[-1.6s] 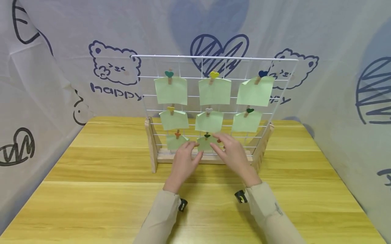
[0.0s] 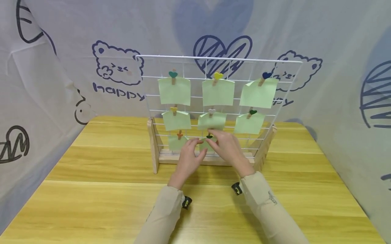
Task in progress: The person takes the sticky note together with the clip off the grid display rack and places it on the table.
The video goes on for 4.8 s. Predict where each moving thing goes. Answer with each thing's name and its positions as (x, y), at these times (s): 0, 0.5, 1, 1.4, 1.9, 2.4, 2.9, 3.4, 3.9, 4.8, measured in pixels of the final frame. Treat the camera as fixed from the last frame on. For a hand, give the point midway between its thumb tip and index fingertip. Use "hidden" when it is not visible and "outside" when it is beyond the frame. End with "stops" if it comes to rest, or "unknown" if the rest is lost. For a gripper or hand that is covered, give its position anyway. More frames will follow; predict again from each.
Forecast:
light green sticky note: (208, 145) (208, 146) (209, 149) (209, 149) (209, 149) (211, 149) (212, 151) (213, 152) (217, 156) (229, 163)
green heart wooden clip: (209, 137) (209, 136) (209, 136) (209, 136) (209, 136) (212, 136) (219, 139) (227, 141) (238, 148) (254, 158)
left hand: (204, 144) (203, 145) (201, 145) (201, 144) (200, 144) (199, 146) (200, 147) (200, 149) (203, 153) (216, 158)
right hand: (205, 134) (205, 135) (206, 134) (205, 135) (206, 135) (209, 134) (216, 136) (224, 139) (234, 146) (250, 156)

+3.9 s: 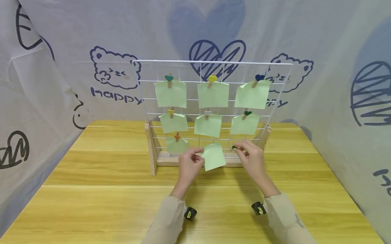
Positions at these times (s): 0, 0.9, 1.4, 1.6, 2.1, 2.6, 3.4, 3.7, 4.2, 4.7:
light green sticky note: (214, 157) (226, 164) (234, 169) (238, 173) (247, 181) (252, 186) (256, 189) (258, 190) (259, 193) (260, 194)
green heart wooden clip: (234, 148) (250, 158) (259, 165) (262, 168) (265, 176) (270, 181) (270, 184) stops
left hand: (201, 153) (213, 159) (222, 163) (226, 167) (234, 173) (239, 176) (242, 181) stops
right hand: (230, 146) (246, 155) (256, 161) (258, 164) (262, 170) (266, 175) (265, 178) stops

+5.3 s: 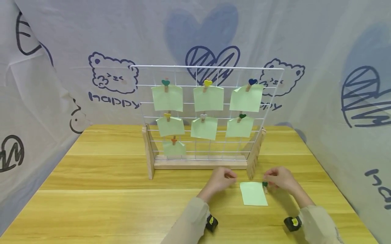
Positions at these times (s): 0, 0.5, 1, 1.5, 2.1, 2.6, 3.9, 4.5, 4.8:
left hand: (233, 176) (226, 171) (219, 167) (209, 164) (198, 160) (190, 157) (173, 152) (169, 147) (166, 145)
right hand: (259, 174) (250, 170) (241, 165) (230, 161) (218, 158) (210, 157) (186, 147) (179, 140) (176, 139)

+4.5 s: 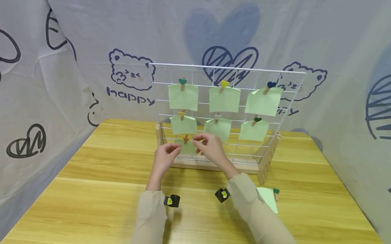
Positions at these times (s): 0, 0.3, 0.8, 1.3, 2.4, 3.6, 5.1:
light green sticky note: (186, 146) (186, 146) (186, 146) (186, 146) (183, 149) (185, 150) (193, 156)
orange heart wooden clip: (186, 139) (186, 139) (186, 139) (186, 139) (186, 139) (186, 140) (198, 147)
left hand: (181, 146) (178, 143) (175, 142) (176, 143) (177, 145) (178, 149) (184, 154)
right hand: (191, 140) (188, 138) (185, 137) (184, 138) (183, 138) (184, 138) (197, 142)

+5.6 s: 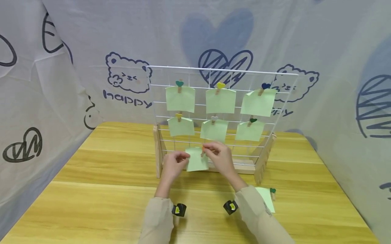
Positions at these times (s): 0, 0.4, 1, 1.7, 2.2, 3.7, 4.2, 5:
light green sticky note: (197, 159) (201, 161) (208, 164) (217, 169) (223, 174) (230, 184) (231, 182) (232, 186)
orange heart wooden clip: (203, 151) (211, 155) (219, 159) (232, 164) (239, 170) (243, 184) stops
left hand: (188, 156) (192, 158) (199, 161) (208, 165) (213, 169) (220, 179) (221, 180) (222, 181)
right hand: (201, 146) (208, 149) (216, 154) (229, 158) (236, 165) (239, 176) stops

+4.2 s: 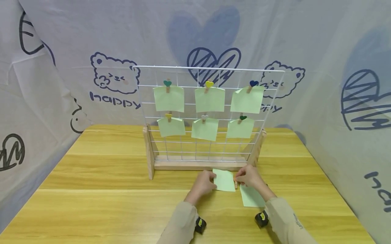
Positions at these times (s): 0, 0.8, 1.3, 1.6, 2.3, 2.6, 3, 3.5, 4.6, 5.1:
left hand: (214, 178) (215, 180) (216, 176) (218, 173) (220, 167) (222, 164) (223, 160) (224, 155) (225, 143) (225, 137)
right hand: (232, 176) (232, 175) (232, 172) (232, 168) (234, 160) (236, 155) (236, 148) (236, 142) (238, 124) (238, 118)

